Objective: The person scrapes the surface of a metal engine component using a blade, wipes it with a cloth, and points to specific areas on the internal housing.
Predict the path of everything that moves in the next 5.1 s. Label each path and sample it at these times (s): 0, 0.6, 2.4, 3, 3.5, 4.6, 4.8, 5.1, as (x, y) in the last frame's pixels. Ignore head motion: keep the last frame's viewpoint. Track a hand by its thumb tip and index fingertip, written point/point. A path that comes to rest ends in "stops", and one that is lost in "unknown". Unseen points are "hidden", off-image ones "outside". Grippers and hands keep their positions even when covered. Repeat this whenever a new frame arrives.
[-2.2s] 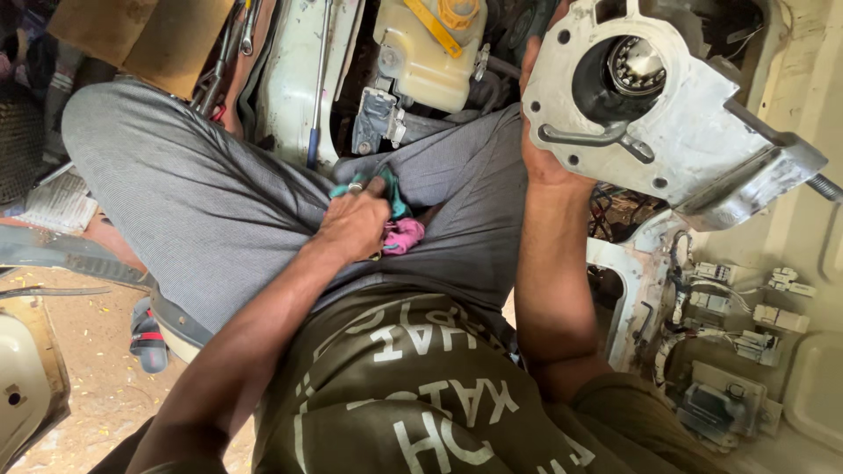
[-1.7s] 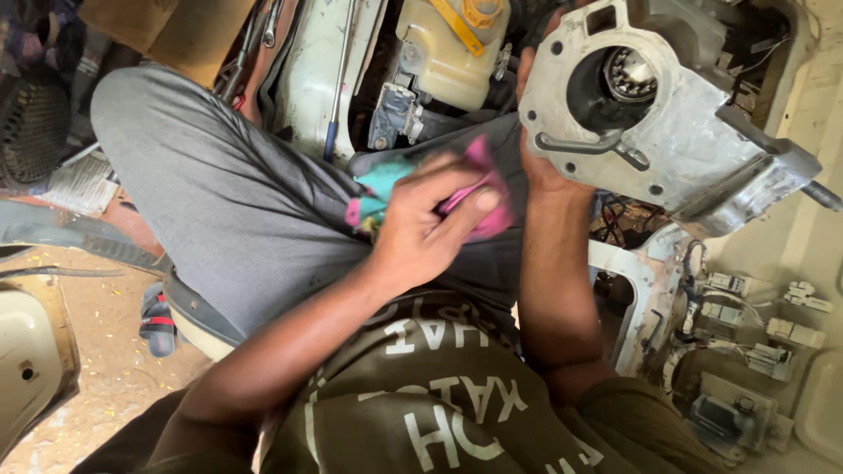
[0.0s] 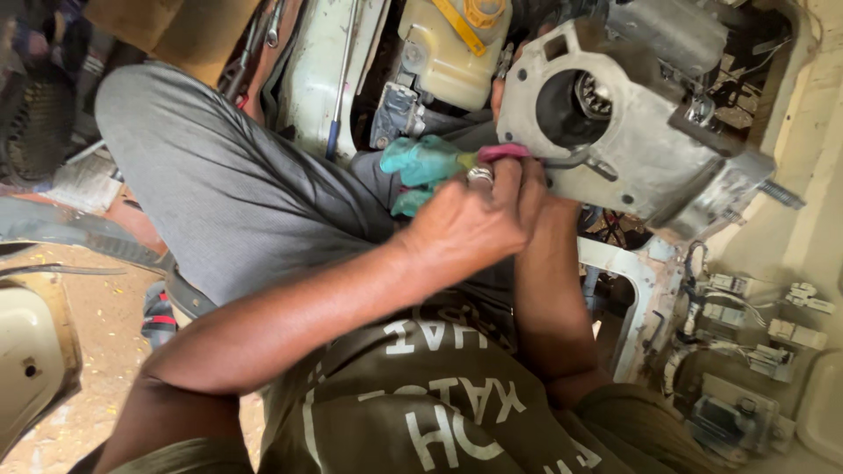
silver metal engine housing: hidden hidden hidden hidden (598, 149) (627, 146) (633, 140) (624, 140)
teal and pink cloth rag: (445, 169) (447, 185) (415, 192) (408, 180) (420, 184) (388, 181) (370, 178) (370, 178)
left hand: (508, 193)/(519, 161) (539, 218)/(549, 189) (467, 204)/(455, 181) (476, 205)/(497, 176) (492, 177)/(468, 137) (421, 246)/(425, 219) (444, 219)/(454, 186) (463, 219)/(509, 172)

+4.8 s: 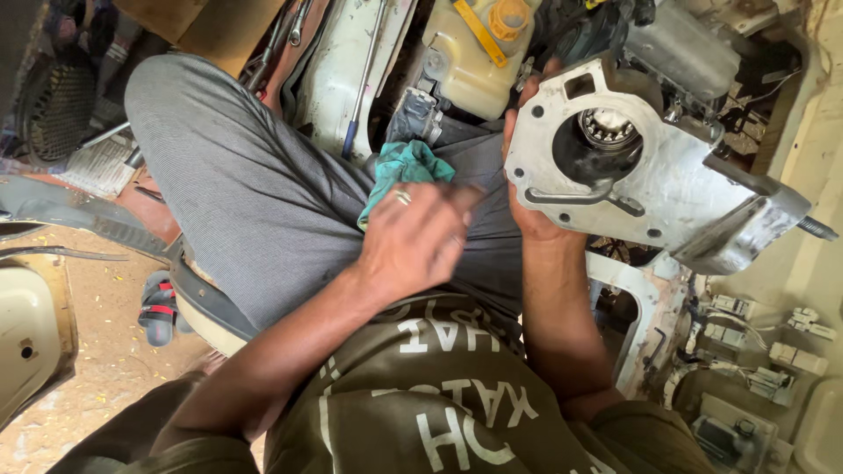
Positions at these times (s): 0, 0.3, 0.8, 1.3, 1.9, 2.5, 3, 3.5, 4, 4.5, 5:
teal and pink cloth rag: (403, 179) (403, 179) (403, 179) (403, 179) (403, 179) (403, 179) (403, 179) (403, 179) (403, 179) (403, 179) (421, 203)
left hand: (460, 229)/(473, 197) (480, 231)/(531, 188) (501, 234)/(505, 189) (499, 249)/(529, 175) (479, 221)/(531, 186) (508, 195)/(494, 184) (503, 177)/(503, 183) (481, 282)/(482, 259) (486, 276)/(474, 276) (475, 236)/(510, 170) (405, 237)/(401, 221)
right hand: (615, 117)/(579, 67) (617, 113)/(583, 62) (624, 108)/(592, 56) (629, 104)/(599, 51) (627, 113)/(597, 63) unknown

